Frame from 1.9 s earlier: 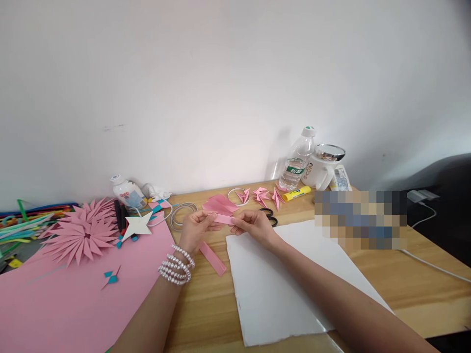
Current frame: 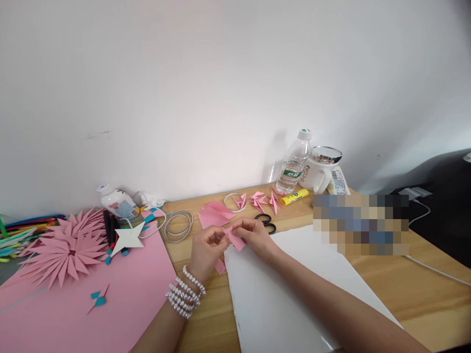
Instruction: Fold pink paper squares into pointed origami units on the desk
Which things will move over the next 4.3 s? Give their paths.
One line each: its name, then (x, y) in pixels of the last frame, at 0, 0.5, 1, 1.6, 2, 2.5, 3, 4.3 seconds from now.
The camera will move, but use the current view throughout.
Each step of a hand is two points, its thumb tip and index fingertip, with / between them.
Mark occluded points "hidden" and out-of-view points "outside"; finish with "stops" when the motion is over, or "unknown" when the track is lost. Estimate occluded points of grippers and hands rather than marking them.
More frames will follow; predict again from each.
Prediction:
pink paper strip: (234, 237) (226, 233) (224, 233) (223, 228) (224, 229) (225, 229) (224, 229) (225, 235)
left hand: (229, 236)/(229, 238) (215, 232)/(224, 230) (222, 229)/(225, 226) (220, 228)/(219, 224) (222, 229)/(220, 226) (222, 230)/(222, 226) (221, 230)/(218, 226) (224, 231)/(221, 239)

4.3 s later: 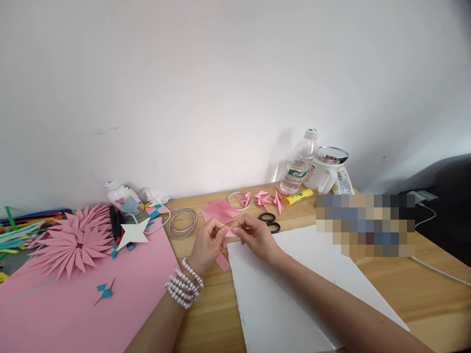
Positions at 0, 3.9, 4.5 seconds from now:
pink paper strip: (230, 231) (238, 252) (238, 252)
pink paper strip: (222, 261) (229, 231) (214, 239)
left hand: (229, 228)/(226, 236) (238, 228)/(236, 220) (220, 236)/(220, 235)

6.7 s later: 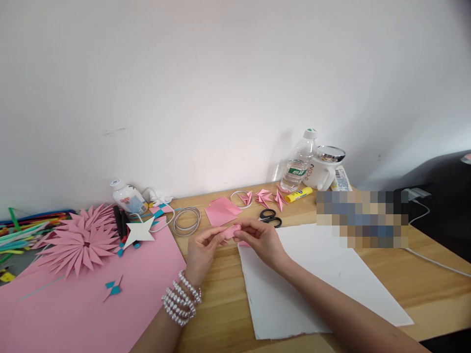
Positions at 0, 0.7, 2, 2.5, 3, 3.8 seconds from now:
pink paper strip: (230, 232) (230, 234) (231, 233) (233, 237) (232, 236) (245, 225)
left hand: (226, 234)/(228, 230) (227, 234)/(229, 235) (230, 238)/(231, 233) (230, 239)/(232, 243) (231, 237)/(230, 243) (185, 216)/(189, 207)
right hand: (236, 235)/(234, 227) (238, 234)/(233, 223) (239, 233)/(235, 230) (234, 242)/(234, 239) (232, 241)/(234, 241) (244, 228)/(245, 228)

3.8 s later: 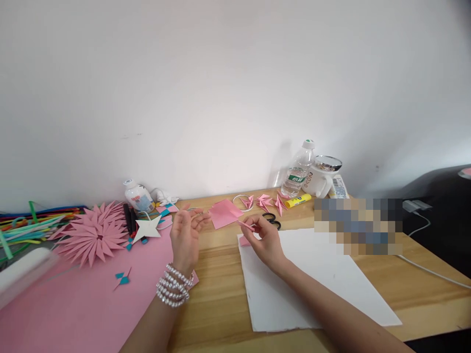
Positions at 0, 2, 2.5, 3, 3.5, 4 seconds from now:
pink paper strip: (245, 225) (228, 233) (217, 264) (213, 220) (225, 228) (224, 239)
left hand: (192, 213)/(195, 206) outside/(162, 349) (217, 269)/(221, 273) (211, 224)/(213, 227) (218, 227)/(222, 224) (228, 233)/(230, 232)
right hand: (244, 227)/(245, 228) (235, 239)/(232, 226) (224, 265)/(218, 250) (243, 225)/(242, 224) (236, 224)/(232, 218) (236, 232)/(233, 226)

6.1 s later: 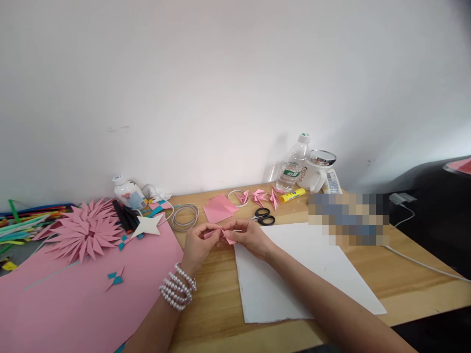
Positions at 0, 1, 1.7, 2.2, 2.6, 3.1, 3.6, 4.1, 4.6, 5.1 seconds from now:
left hand: (222, 231)/(223, 232) (223, 230)/(223, 234) (223, 228)/(224, 232) (225, 231)/(224, 232) (223, 231)/(223, 234) (223, 231)/(222, 233) (225, 233)/(224, 235) (224, 231)/(223, 229) (222, 228)/(220, 221) (225, 232)/(221, 218)
right hand: (226, 234)/(223, 233) (228, 234)/(224, 236) (226, 230)/(227, 227) (225, 231)/(227, 229) (225, 235)/(224, 230) (224, 234)/(225, 232) (224, 234)/(228, 238) (224, 232)/(224, 234) (226, 228)/(228, 232) (228, 224)/(230, 226)

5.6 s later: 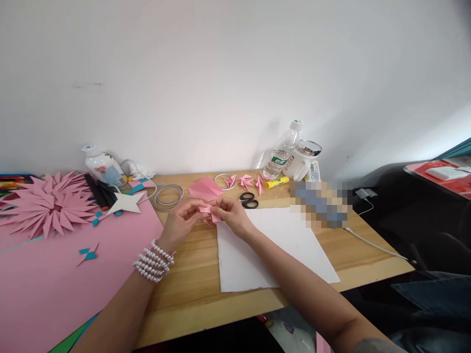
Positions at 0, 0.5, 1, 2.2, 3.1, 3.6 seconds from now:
left hand: (208, 214)/(207, 208) (206, 211)/(202, 210) (205, 208)/(202, 209) (206, 208)/(203, 210) (207, 212)/(203, 217) (207, 210)/(201, 215)
right hand: (212, 209)/(211, 209) (207, 214)/(204, 212) (207, 215)/(203, 214) (206, 217)/(206, 217) (209, 215)/(209, 215) (209, 214)/(209, 215)

